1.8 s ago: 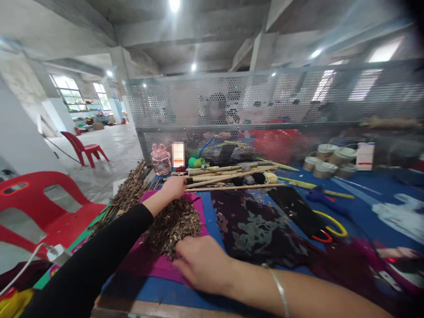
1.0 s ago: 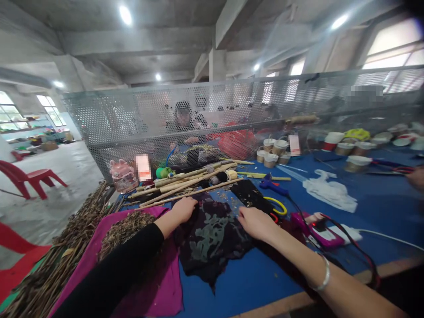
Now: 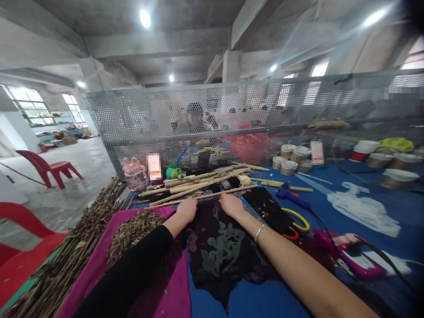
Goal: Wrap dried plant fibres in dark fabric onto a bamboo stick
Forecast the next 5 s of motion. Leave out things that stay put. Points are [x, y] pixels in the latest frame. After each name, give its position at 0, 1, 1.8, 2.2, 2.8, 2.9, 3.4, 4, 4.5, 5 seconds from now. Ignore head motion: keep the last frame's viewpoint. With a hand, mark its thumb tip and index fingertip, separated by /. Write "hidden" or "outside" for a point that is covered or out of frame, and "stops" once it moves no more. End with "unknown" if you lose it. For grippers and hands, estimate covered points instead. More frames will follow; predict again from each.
dark camouflage fabric: [224, 247] [230, 250] [225, 248] [234, 244] [235, 240] [236, 241] [234, 241] [228, 244] stops
left hand: [195, 207]/[195, 207] [186, 225]/[188, 219] [211, 203]/[209, 203] [224, 196]/[221, 196] [207, 213]/[203, 212] [206, 212]/[203, 211] [192, 209]/[192, 208] [200, 212]/[198, 207] [192, 214]/[192, 211] [194, 212]/[196, 209]
right hand: [221, 201]/[223, 201] [244, 209]/[253, 218] [253, 244]/[263, 242] [274, 248]/[281, 254] [266, 264]/[273, 269] [270, 270]/[274, 273] [272, 274]/[275, 280] [224, 198]/[228, 199] [234, 192]/[234, 194] [266, 240]/[269, 240]

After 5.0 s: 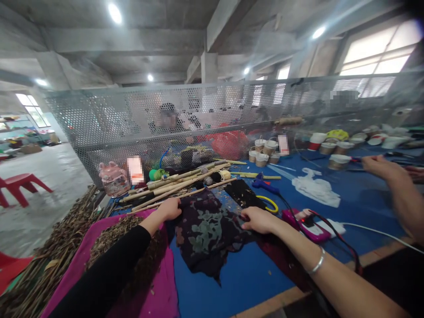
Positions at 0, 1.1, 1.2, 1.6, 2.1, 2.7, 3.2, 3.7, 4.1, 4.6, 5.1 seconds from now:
dark camouflage fabric: [209, 232] [212, 230] [212, 232] [206, 241] [210, 275] [213, 264] [215, 225] [215, 218] [214, 234] [216, 240] [216, 236]
left hand: [179, 210]/[180, 207] [211, 241]/[203, 216] [201, 220]/[198, 207] [191, 210]/[194, 187] [193, 285]/[197, 281] [194, 289]/[197, 283] [196, 193]/[200, 183] [205, 242]/[202, 216] [182, 271]/[183, 243] [181, 202]/[184, 203] [176, 198]/[180, 196]

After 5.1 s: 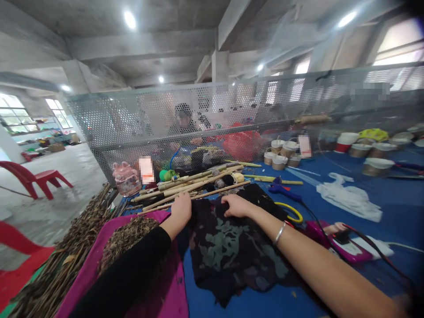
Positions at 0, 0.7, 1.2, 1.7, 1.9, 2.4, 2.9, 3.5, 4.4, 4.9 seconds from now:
handful of dried plant fibres: hidden hidden hidden hidden hidden hidden [129, 243] [114, 255] [113, 247] [117, 241]
left hand: [186, 204]/[190, 201] [194, 207]/[193, 209] [193, 207]/[192, 208] [191, 207]/[191, 205] [210, 249]/[204, 246] [197, 299]/[195, 284] [107, 241]/[103, 233] [85, 245]/[109, 233] [82, 244]/[108, 233] [79, 246]/[104, 233]
right hand: [225, 218]/[223, 209] [223, 196]/[219, 203] [223, 201]/[220, 205] [223, 202]/[219, 205] [221, 203]/[218, 207] [207, 203]/[211, 198] [132, 224]/[133, 220] [111, 288]/[106, 239] [121, 254]/[117, 245] [127, 238]/[123, 230]

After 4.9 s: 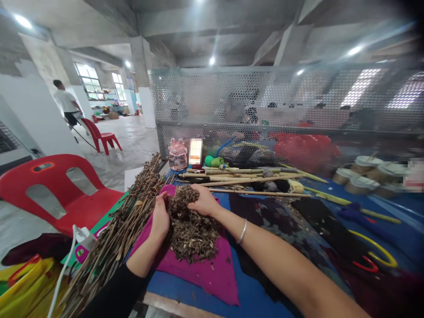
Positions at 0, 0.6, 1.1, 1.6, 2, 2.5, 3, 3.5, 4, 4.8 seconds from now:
magenta cloth: [191, 243] [191, 243] [191, 243] [191, 243] [191, 243] [194, 242] [191, 237] [192, 228] [192, 232] [188, 224]
handful of dried plant fibres: [182, 202] [267, 217] [266, 228] [266, 228] [272, 227] [273, 223] stops
pile of dried plant fibres: [194, 236] [194, 236] [194, 236] [194, 236] [194, 236] [194, 236] [194, 228] [196, 220] [193, 224] [191, 218]
left hand: [157, 195]/[168, 191] [246, 190]/[250, 190] [276, 207]/[276, 215] [270, 194]/[269, 200] [205, 177]/[205, 186] [178, 187]/[180, 190] [169, 193]/[172, 192] [173, 186]/[172, 184] [230, 282]/[232, 274] [229, 279]/[227, 277]
right hand: [189, 203]/[186, 195] [283, 223]/[275, 211] [272, 236]/[268, 212] [276, 242]/[271, 201] [266, 222]/[259, 206] [197, 198]/[190, 198] [213, 201]/[211, 201] [215, 191]/[210, 188] [201, 209]/[193, 204] [177, 250]/[166, 230]

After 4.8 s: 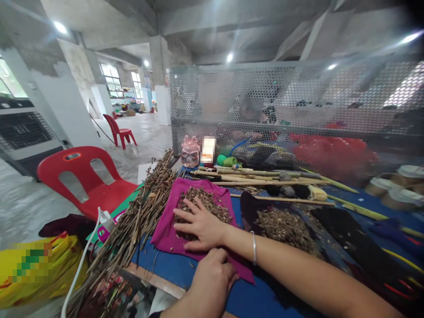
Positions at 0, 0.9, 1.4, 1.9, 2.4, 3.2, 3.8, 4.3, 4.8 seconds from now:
dark camouflage fabric: [286, 243] [286, 243] [286, 243] [289, 258] [289, 254] [281, 255] [281, 253] [281, 246] [276, 255]
handful of dried plant fibres: [284, 230] [284, 230] [284, 230] [288, 236] [279, 240] [281, 244] [283, 239] [283, 239] [276, 242]
left hand: [237, 278]/[235, 276] [227, 267]/[232, 275] [256, 211]/[254, 208] [261, 200]/[257, 196] [276, 192]/[274, 199] [286, 196]/[282, 202] [273, 192]/[267, 191] [278, 202]/[276, 209] [276, 200]/[276, 210]
right hand: [186, 243]/[177, 223] [202, 217]/[207, 197] [323, 216]/[311, 210] [313, 264]/[315, 229] [268, 225]/[269, 212] [263, 222]/[267, 203] [273, 201]/[264, 183] [291, 216]/[290, 200] [266, 232]/[268, 211]

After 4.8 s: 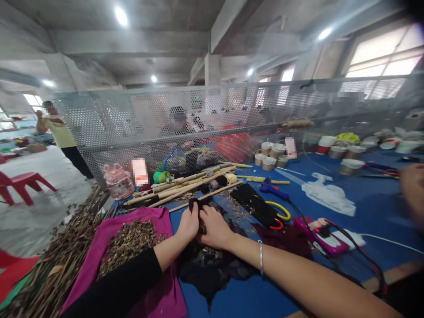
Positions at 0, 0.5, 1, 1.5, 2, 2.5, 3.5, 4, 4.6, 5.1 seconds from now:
dark camouflage fabric: [211, 252] [215, 252] [212, 247] [201, 241] [208, 237] [203, 228] [214, 229] [212, 227] [207, 247] [204, 248]
handful of dried plant fibres: [207, 240] [212, 237] [214, 233] hidden hidden hidden hidden [210, 214] hidden hidden
left hand: [196, 202]/[202, 209] [201, 203]/[205, 209] [201, 205]/[203, 208] [202, 204]/[207, 217] [202, 204]/[206, 207] [202, 208]/[204, 207] [209, 230]/[212, 225] [205, 240]/[213, 231] [205, 228]/[210, 227] [203, 219]/[206, 233]
right hand: [197, 236]/[196, 214] [201, 239]/[199, 209] [251, 256]/[244, 251] [205, 209]/[201, 211] [223, 211]/[214, 198] [204, 245]/[200, 247] [217, 196]/[213, 205] [204, 195]/[203, 202] [209, 216]/[205, 224] [200, 230]/[198, 229]

